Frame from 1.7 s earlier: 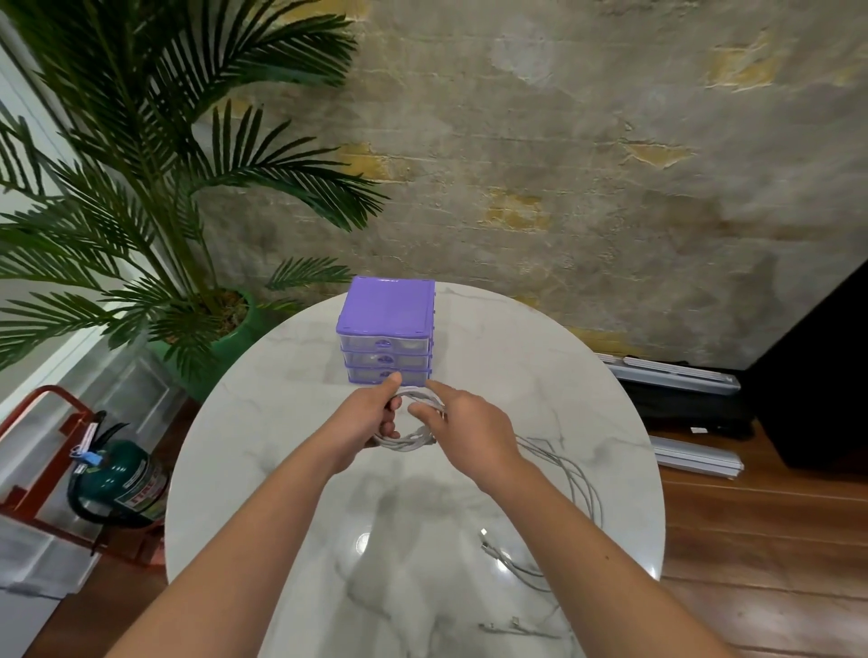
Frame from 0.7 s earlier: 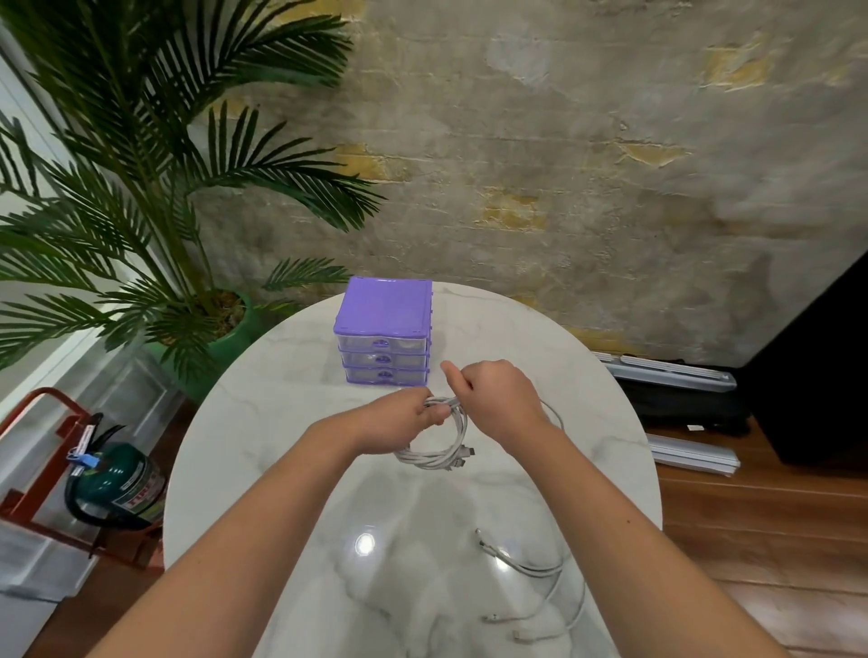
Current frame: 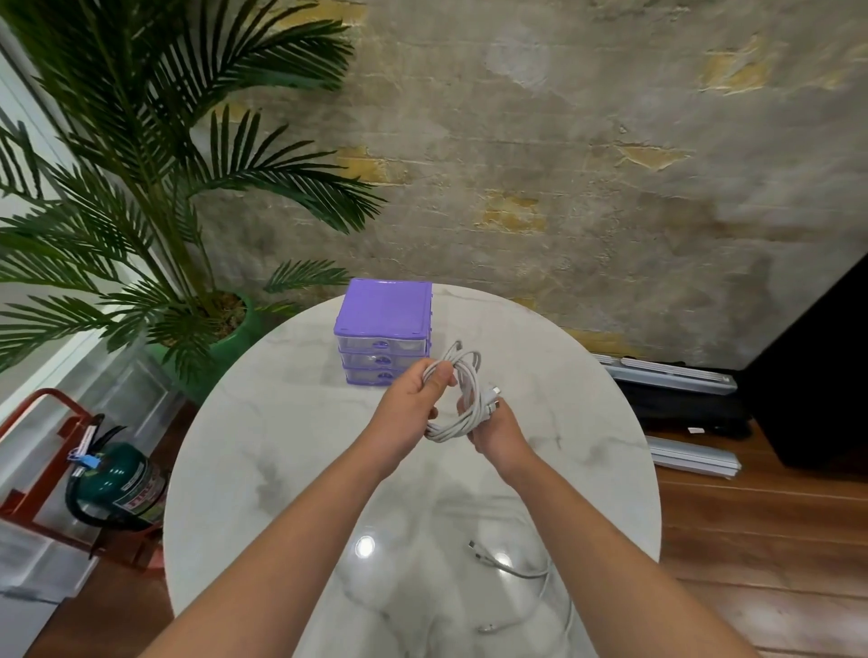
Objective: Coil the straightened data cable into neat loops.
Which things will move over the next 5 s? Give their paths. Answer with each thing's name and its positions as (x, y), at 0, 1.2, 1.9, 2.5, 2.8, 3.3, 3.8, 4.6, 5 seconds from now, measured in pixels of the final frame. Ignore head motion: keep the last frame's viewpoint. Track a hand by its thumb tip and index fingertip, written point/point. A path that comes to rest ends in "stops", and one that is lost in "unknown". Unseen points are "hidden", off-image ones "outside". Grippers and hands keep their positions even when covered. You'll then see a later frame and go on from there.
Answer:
bundle of white data cables: (457, 397) (432, 394) (431, 390) (430, 378) (421, 371) (414, 377) (398, 383) (385, 386) (385, 384)
left hand: (446, 361)/(457, 380) (416, 358)/(425, 374) (421, 365)/(428, 383) (414, 347)/(417, 381) (410, 335)/(399, 368) (402, 343)/(385, 377) (366, 345)/(352, 384) (343, 345)/(336, 382) (350, 349)/(344, 382)
right hand: (457, 396)/(463, 408) (481, 394)/(475, 382) (424, 403)/(443, 421) (421, 381)/(424, 399) (427, 372)/(420, 381) (443, 393)/(435, 388) (433, 379)/(414, 373) (472, 371)/(470, 394) (479, 373)/(487, 414)

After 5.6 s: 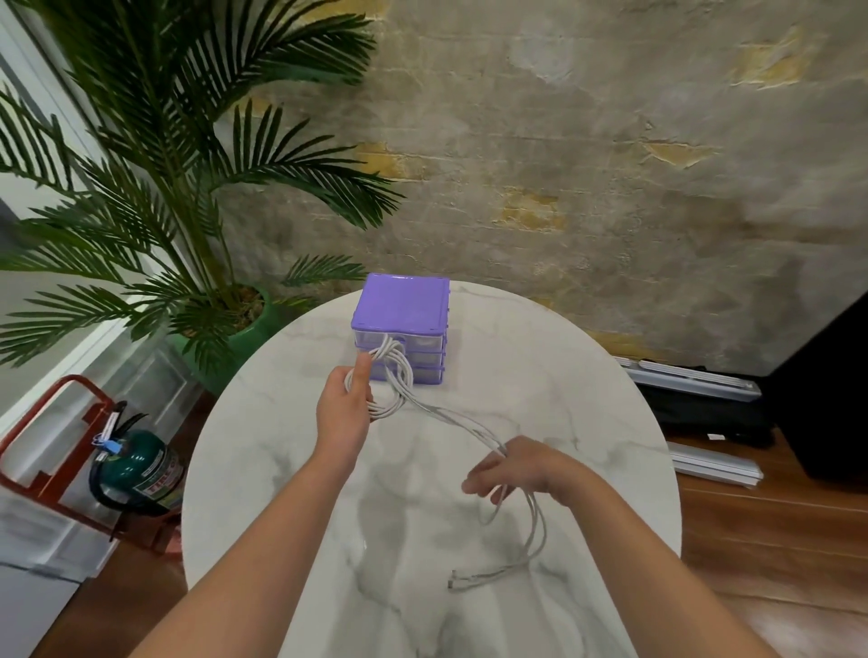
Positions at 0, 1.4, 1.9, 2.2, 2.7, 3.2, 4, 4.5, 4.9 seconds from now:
bundle of white data cables: (393, 383) (430, 392) (430, 394) (431, 393) (438, 402) (437, 403) (433, 390) (436, 394) (441, 400)
left hand: (361, 351)/(367, 385) (420, 347)/(420, 371) (445, 354)/(429, 361) (443, 355)/(433, 358) (424, 364)/(439, 374) (449, 360)/(433, 363) (441, 340)/(426, 346) (419, 344)/(431, 364) (434, 353)/(434, 372)
right hand: (465, 490)/(475, 491) (449, 382)/(459, 398) (462, 402)/(464, 412) (447, 392)/(462, 407) (466, 395)/(477, 402) (456, 390)/(464, 398) (455, 379)/(466, 388) (459, 388)/(472, 397) (465, 410)/(476, 415)

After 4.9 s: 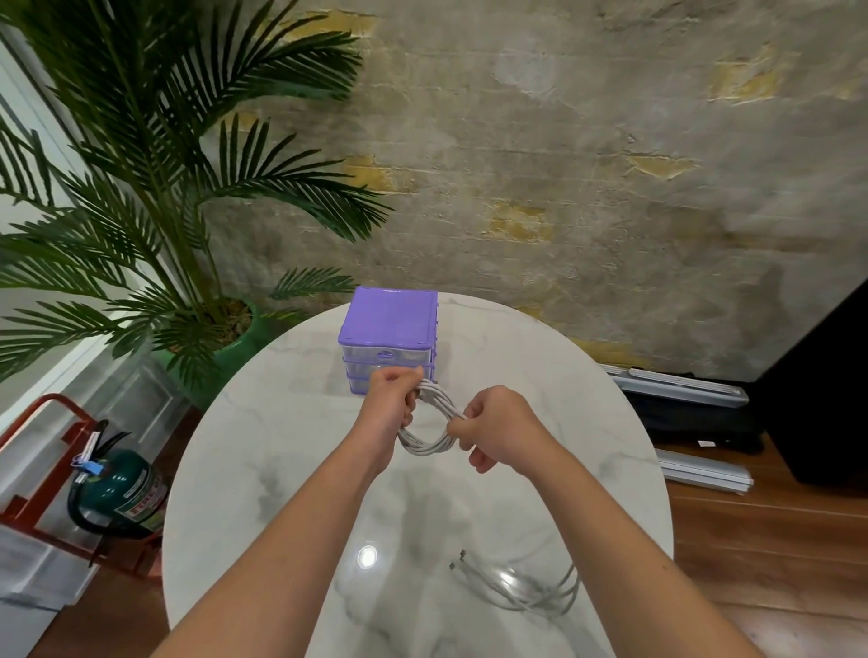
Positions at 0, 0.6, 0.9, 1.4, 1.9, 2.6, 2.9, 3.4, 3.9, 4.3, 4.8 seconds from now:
bundle of white data cables: (429, 417) (438, 407) (433, 422) (461, 430) (477, 462) (480, 450) (474, 429) (429, 363) (351, 331) (404, 359) (451, 409)
left hand: (421, 368)/(421, 388) (434, 364)/(450, 388) (438, 373)/(451, 394) (453, 390)/(463, 401) (461, 437)/(466, 450) (471, 437)/(475, 440) (465, 391)/(473, 418) (391, 333)/(407, 357) (307, 308)/(329, 325) (373, 332)/(387, 357) (433, 374)/(441, 400)
right hand: (452, 426)/(464, 431) (460, 388)/(466, 412) (444, 401)/(447, 416) (492, 362)/(495, 414) (466, 387)/(485, 434) (458, 377)/(500, 420) (476, 357)/(515, 391) (480, 404)/(480, 419) (504, 456)/(496, 472) (508, 471)/(499, 468) (483, 414)/(469, 417)

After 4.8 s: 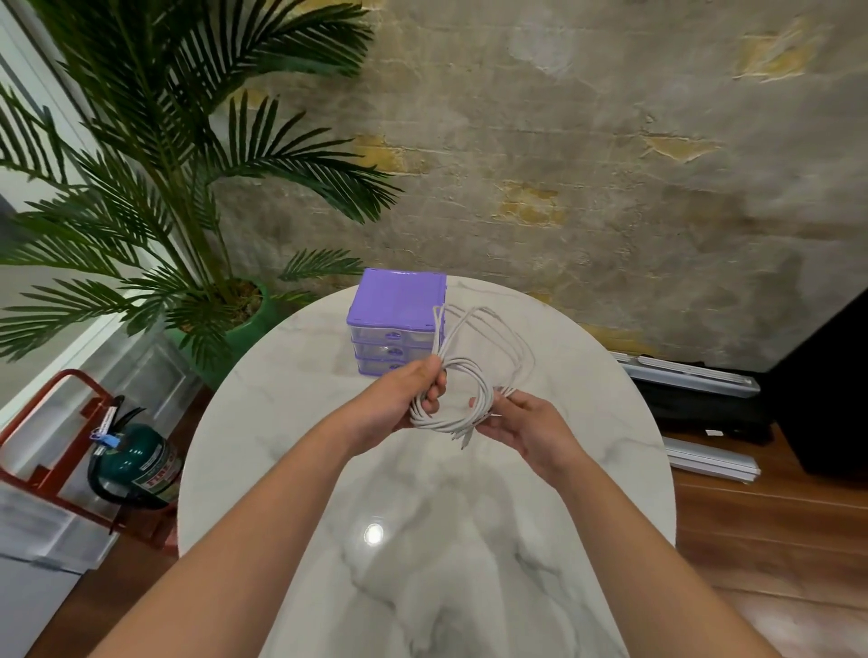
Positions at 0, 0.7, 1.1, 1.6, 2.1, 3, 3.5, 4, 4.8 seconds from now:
bundle of white data cables: (457, 389) (460, 387) (453, 392) (440, 391) (427, 399) (425, 391) (432, 391) (438, 380) (442, 383)
left hand: (440, 355)/(448, 381) (446, 356)/(459, 385) (445, 363)/(448, 391) (442, 372)/(440, 386) (425, 380)/(409, 397) (421, 365)/(423, 375) (429, 369)/(430, 380) (430, 361)/(422, 377) (429, 361)/(434, 381)
right hand: (489, 396)/(476, 399) (481, 394)/(470, 385) (485, 383)/(461, 399) (424, 423)/(428, 445) (424, 433)/(418, 463) (429, 463)/(440, 429) (435, 415)/(446, 441) (454, 388)/(468, 418) (444, 400)/(447, 406)

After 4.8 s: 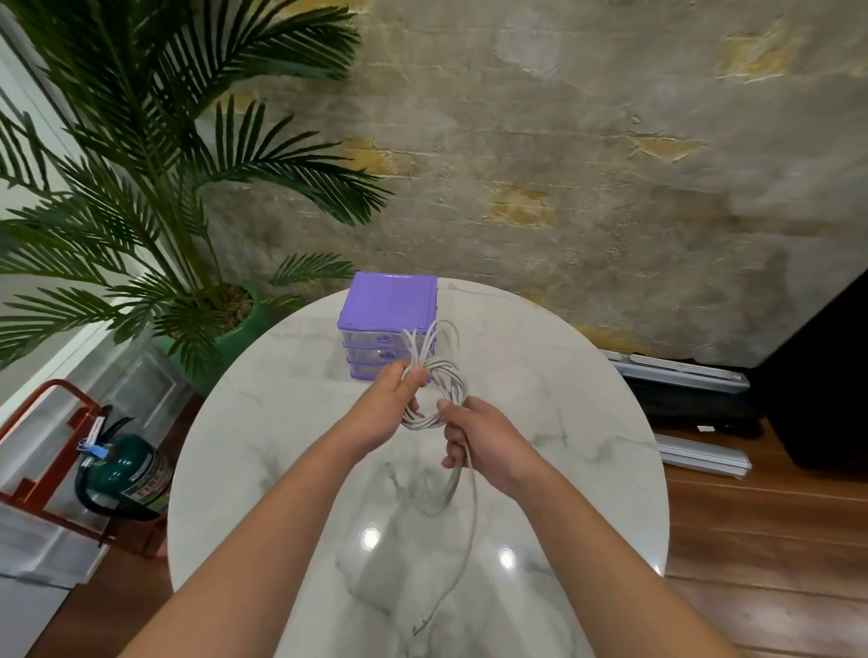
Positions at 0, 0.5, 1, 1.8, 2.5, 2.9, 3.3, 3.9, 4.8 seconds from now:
bundle of white data cables: (434, 387) (429, 381) (435, 404) (426, 398) (410, 385) (403, 387) (422, 388) (428, 394) (424, 396)
left hand: (421, 364)/(427, 384) (412, 352)/(416, 367) (429, 371)/(427, 398) (448, 375)/(439, 363) (416, 362)/(415, 361) (408, 359)/(406, 351) (434, 360)/(429, 347) (435, 364)/(429, 349) (403, 340)/(408, 351)
right hand: (436, 404)/(440, 410) (449, 420)/(457, 395) (469, 365)/(449, 372) (432, 398)/(445, 365) (422, 402)/(427, 440) (441, 439)/(440, 471) (429, 389)/(450, 400) (453, 411)/(466, 423) (449, 401)/(458, 385)

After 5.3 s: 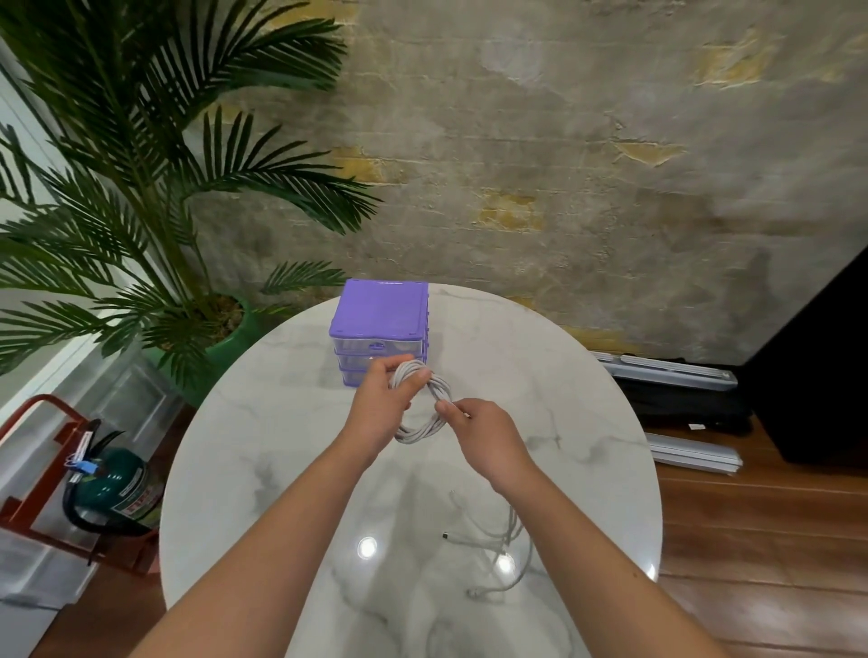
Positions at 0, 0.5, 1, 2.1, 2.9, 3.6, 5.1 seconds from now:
bundle of white data cables: (420, 403) (428, 410) (433, 428) (425, 425) (412, 404) (435, 417) (453, 424)
left hand: (426, 367)/(413, 358) (430, 385)/(431, 378) (439, 397)/(431, 395) (434, 385)/(428, 402) (396, 361)/(392, 386) (430, 379)/(437, 398) (459, 387)/(457, 410)
right hand: (437, 399)/(452, 434) (451, 394)/(469, 423) (451, 401)/(454, 426) (479, 402)/(469, 410) (478, 436)/(463, 433) (478, 399)/(472, 394) (474, 413)/(454, 410)

